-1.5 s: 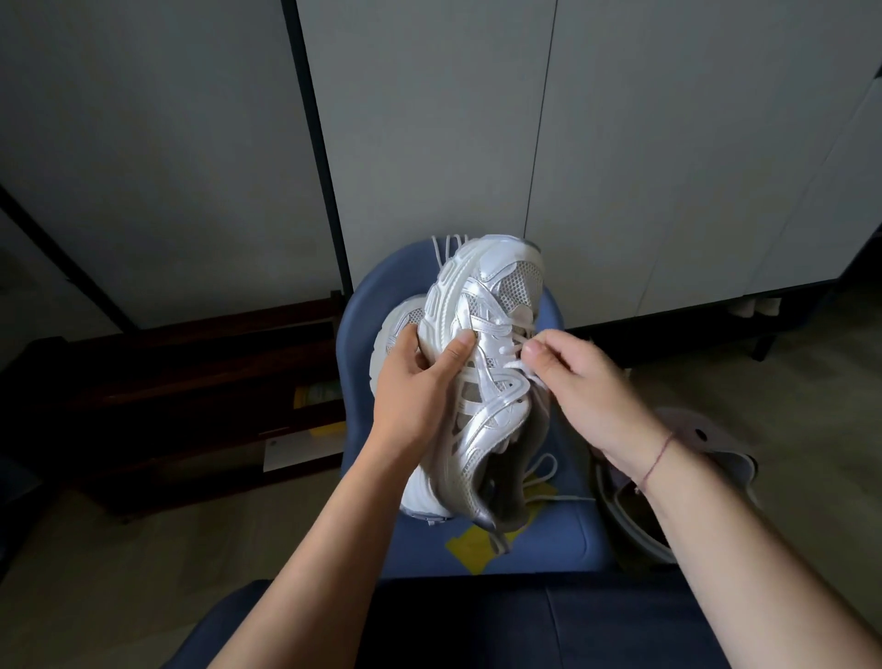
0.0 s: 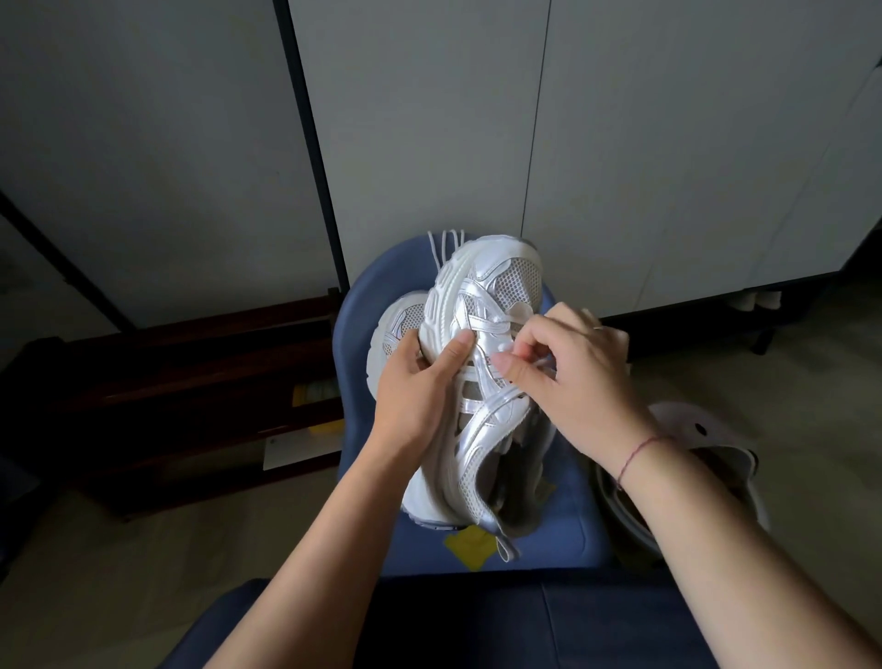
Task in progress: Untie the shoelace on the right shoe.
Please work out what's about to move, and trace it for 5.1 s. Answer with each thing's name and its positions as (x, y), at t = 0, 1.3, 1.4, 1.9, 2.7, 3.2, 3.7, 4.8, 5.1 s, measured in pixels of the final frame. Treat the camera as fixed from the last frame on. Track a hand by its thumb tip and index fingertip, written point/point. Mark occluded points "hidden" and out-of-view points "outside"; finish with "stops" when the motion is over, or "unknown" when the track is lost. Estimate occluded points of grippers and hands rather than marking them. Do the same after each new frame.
white shoelace: (515, 352) (521, 359) (519, 352) (575, 331) (573, 358) (521, 348) (534, 342) (547, 327) (555, 329)
left hand: (470, 332)/(464, 329) (467, 327)/(459, 323) (476, 325)/(465, 325) (464, 331)/(456, 322) (451, 329)/(456, 320) (457, 330)/(472, 324) (465, 339)/(469, 329) (458, 330)/(476, 331) (458, 331)/(477, 330)
right hand: (494, 349)/(521, 365) (565, 314)/(569, 324) (512, 343)/(529, 356) (600, 298)/(603, 314) (592, 290)/(602, 325) (514, 337)/(527, 339) (542, 317)/(541, 333) (545, 327)/(536, 333) (588, 304)/(584, 320)

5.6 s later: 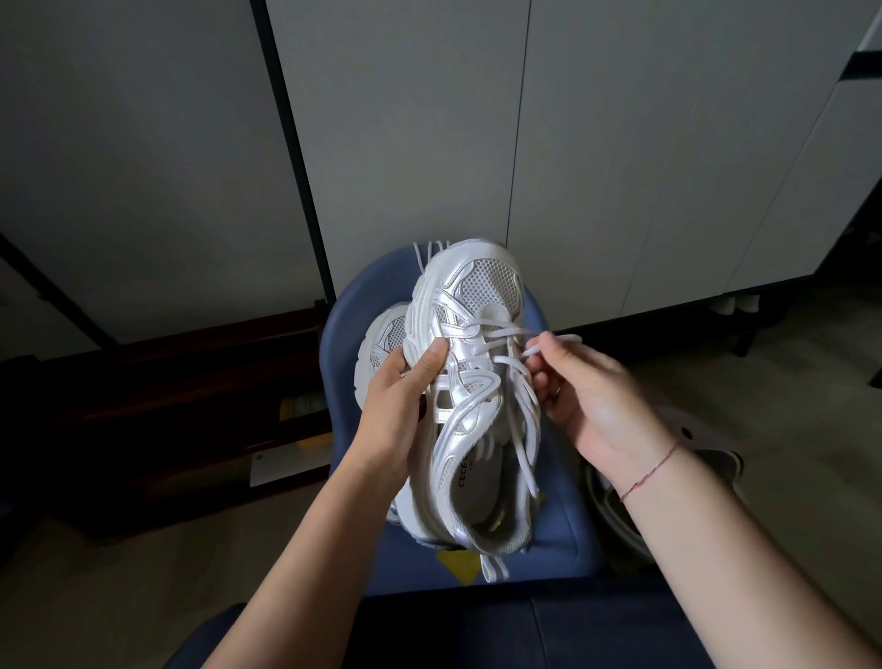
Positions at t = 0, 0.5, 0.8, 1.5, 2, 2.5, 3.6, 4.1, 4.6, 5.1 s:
white shoelace: (526, 348) (524, 348) (546, 341) (543, 343) (543, 338) (542, 343) (497, 357) (492, 356) (529, 364) (541, 336)
left hand: (444, 343)/(460, 341) (443, 342)/(456, 341) (438, 340)/(456, 340) (438, 342)/(454, 340) (435, 341)/(451, 340) (436, 343)/(448, 341) (462, 345)/(448, 348) (469, 348)/(454, 353) (468, 351)/(459, 350) (436, 343)/(431, 338)
right hand: (539, 338)/(530, 345) (522, 344)/(515, 347) (598, 306)/(602, 318) (607, 314)/(594, 322) (597, 313)/(594, 320) (575, 320)/(570, 325) (480, 368)/(515, 385) (484, 355)/(530, 385) (547, 329)/(552, 353) (600, 295)/(612, 340)

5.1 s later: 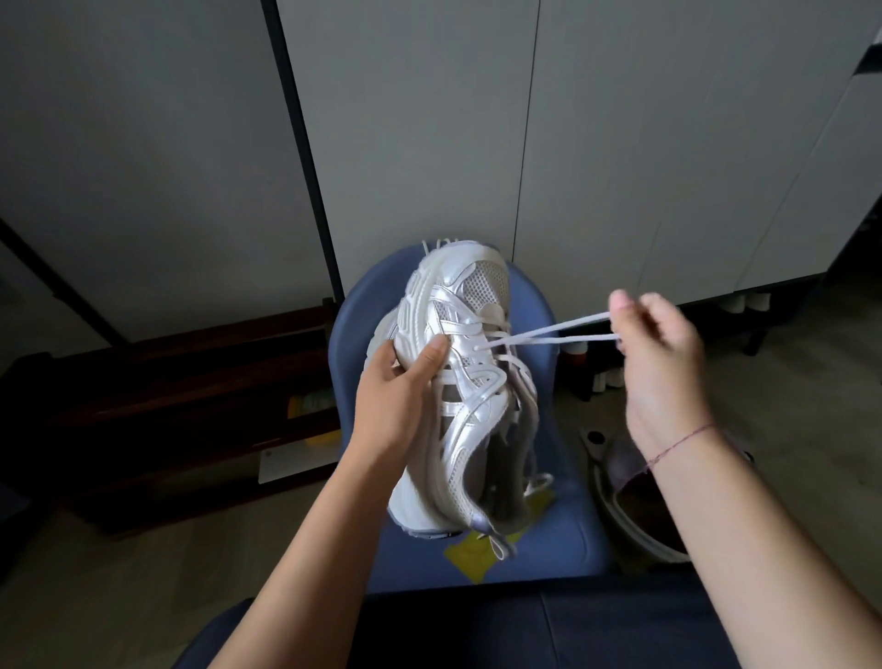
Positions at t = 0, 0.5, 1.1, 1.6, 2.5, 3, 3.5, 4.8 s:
white and silver sneaker: (466, 390) (473, 402) (475, 402) (476, 398) (480, 407) (481, 404) (468, 404) (481, 412)
white shoelace: (551, 334) (505, 351) (528, 366) (544, 336) (525, 358) (548, 349) (585, 364) (500, 343)
left hand: (445, 340)/(440, 335) (462, 344)/(454, 340) (461, 344)/(455, 340) (461, 344)/(455, 338) (467, 348)/(458, 345) (467, 349)/(460, 347) (448, 347)/(451, 350) (475, 347)/(438, 378)
right hand: (611, 292)/(623, 337) (505, 339)/(527, 361) (560, 323)/(575, 318) (570, 299)/(571, 329) (534, 327)/(542, 335) (571, 305)/(576, 338) (606, 298)/(621, 323) (491, 344)/(528, 376)

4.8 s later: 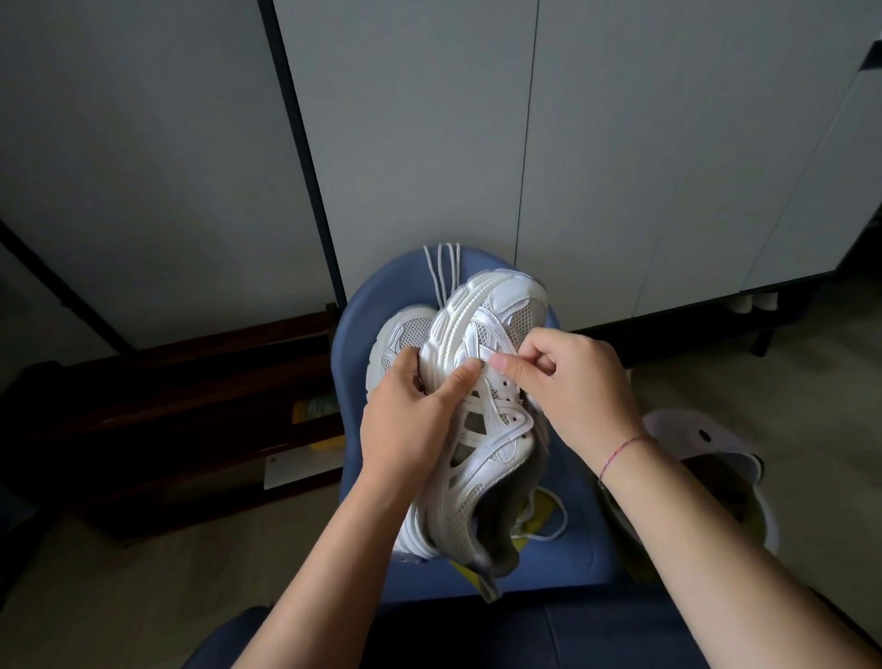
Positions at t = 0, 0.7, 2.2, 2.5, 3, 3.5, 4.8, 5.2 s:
white and silver sneaker: (484, 418) (484, 416) (480, 412) (470, 410) (484, 418) (469, 413) (487, 423) (454, 404)
white shoelace: (502, 348) (502, 339) (524, 355) (523, 335) (503, 334) (552, 333) (523, 347) (616, 382)
left hand: (477, 353)/(440, 383) (478, 351)/(448, 378) (470, 346)/(453, 360) (459, 349)/(447, 354) (481, 350)/(457, 370) (457, 347)/(447, 354) (486, 355)/(456, 383) (429, 344)/(443, 351)
right hand: (492, 349)/(530, 381) (502, 330)/(528, 357) (536, 322)/(537, 336) (544, 311)/(554, 342) (512, 333)/(532, 351) (595, 314)/(594, 330) (496, 339)/(522, 358) (631, 307)/(632, 321)

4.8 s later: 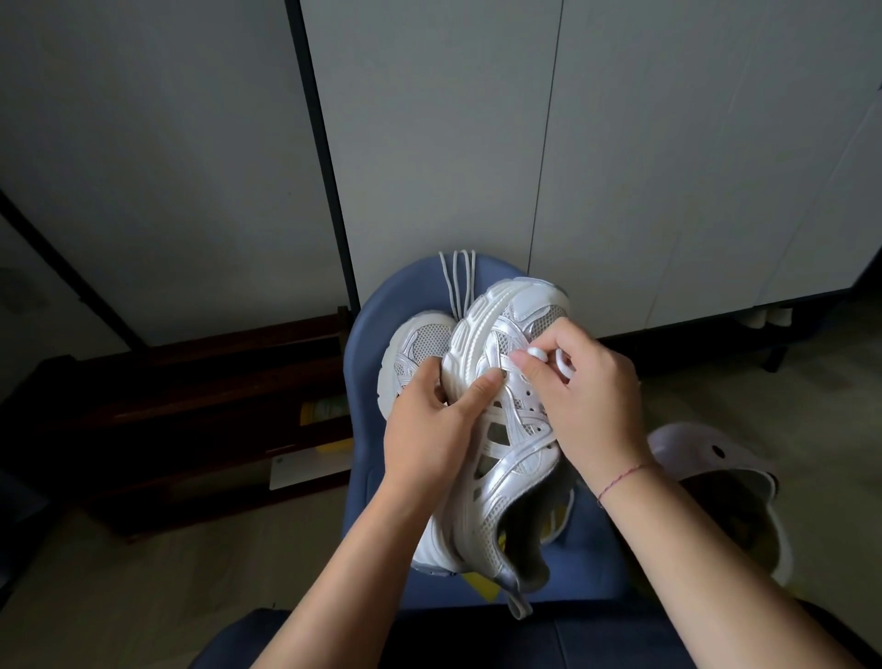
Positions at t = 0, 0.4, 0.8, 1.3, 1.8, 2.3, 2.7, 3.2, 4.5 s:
white and silver sneaker: (502, 432) (467, 411) (466, 411) (450, 407) (468, 411) (451, 405) (470, 412) (469, 413) (491, 420)
white shoelace: (540, 356) (632, 395) (526, 364) (649, 346) (577, 383) (663, 346) (577, 376) (668, 345) (591, 355)
left hand: (503, 364)/(471, 390) (445, 351)/(458, 357) (447, 347)/(457, 353) (425, 344)/(444, 350) (447, 349)/(464, 356) (428, 341)/(441, 349) (451, 352)/(473, 358) (447, 350)/(467, 358) (467, 357)/(488, 368)
right hand: (513, 348)/(539, 367) (649, 319)/(651, 333) (527, 339)/(531, 363) (709, 304)/(702, 318) (539, 341)/(561, 373) (720, 294)/(729, 328) (539, 344)/(556, 379) (712, 293)/(712, 319) (548, 332)/(566, 359)

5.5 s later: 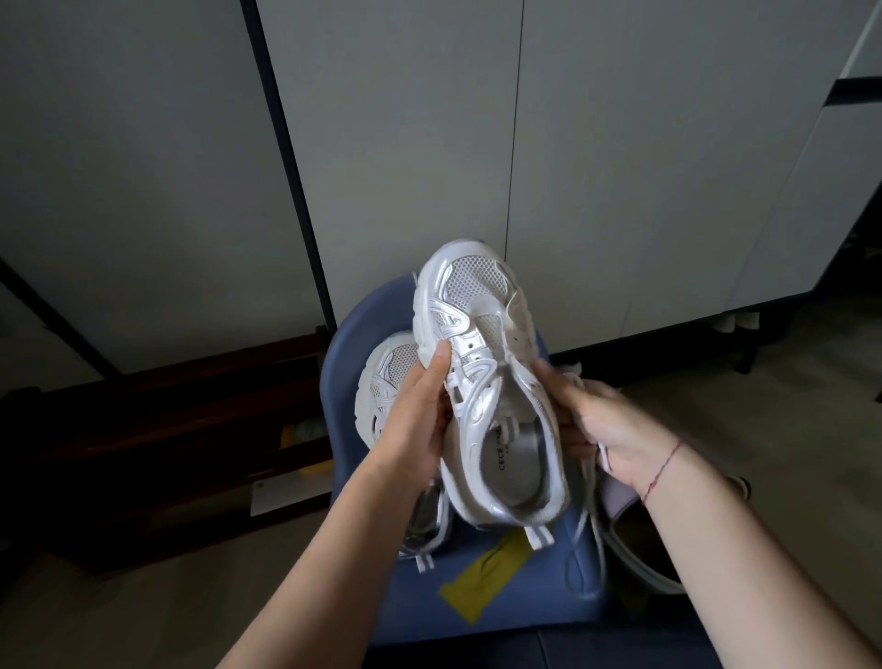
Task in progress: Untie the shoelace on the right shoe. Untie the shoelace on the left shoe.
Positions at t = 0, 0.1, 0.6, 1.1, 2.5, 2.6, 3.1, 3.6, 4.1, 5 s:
white and silver sneaker: (488, 386) (504, 383) (501, 411) stops
white and silver sneaker: (393, 407) (393, 407) (393, 407) (393, 407) (404, 449) (400, 444) (396, 414) (409, 415) (431, 420) (421, 416)
white shoelace: (593, 455) (593, 443) (560, 451) (556, 468) (534, 554) (514, 555) (529, 577) stops
white shoelace: hidden (409, 412) (409, 412) (409, 412) (421, 420) (413, 412) (421, 373) (440, 393) (471, 392) (480, 386)
left hand: (456, 340)/(475, 346) (478, 334)/(497, 345) (487, 363)/(476, 387) (487, 372)/(495, 413) (392, 399)/(398, 427) (383, 392)/(393, 422) (370, 363)/(390, 376) (379, 360)/(392, 377) (406, 366)/(397, 380) (391, 359)/(387, 377)
right hand: (527, 365)/(547, 393) (547, 363)/(539, 385) (529, 395)/(514, 406) (533, 400)/(538, 427) (571, 470)/(546, 508) (565, 461)/(531, 502) (566, 443)/(532, 496) (457, 430)/(467, 416) (491, 403)/(487, 420) (505, 394)/(504, 399)

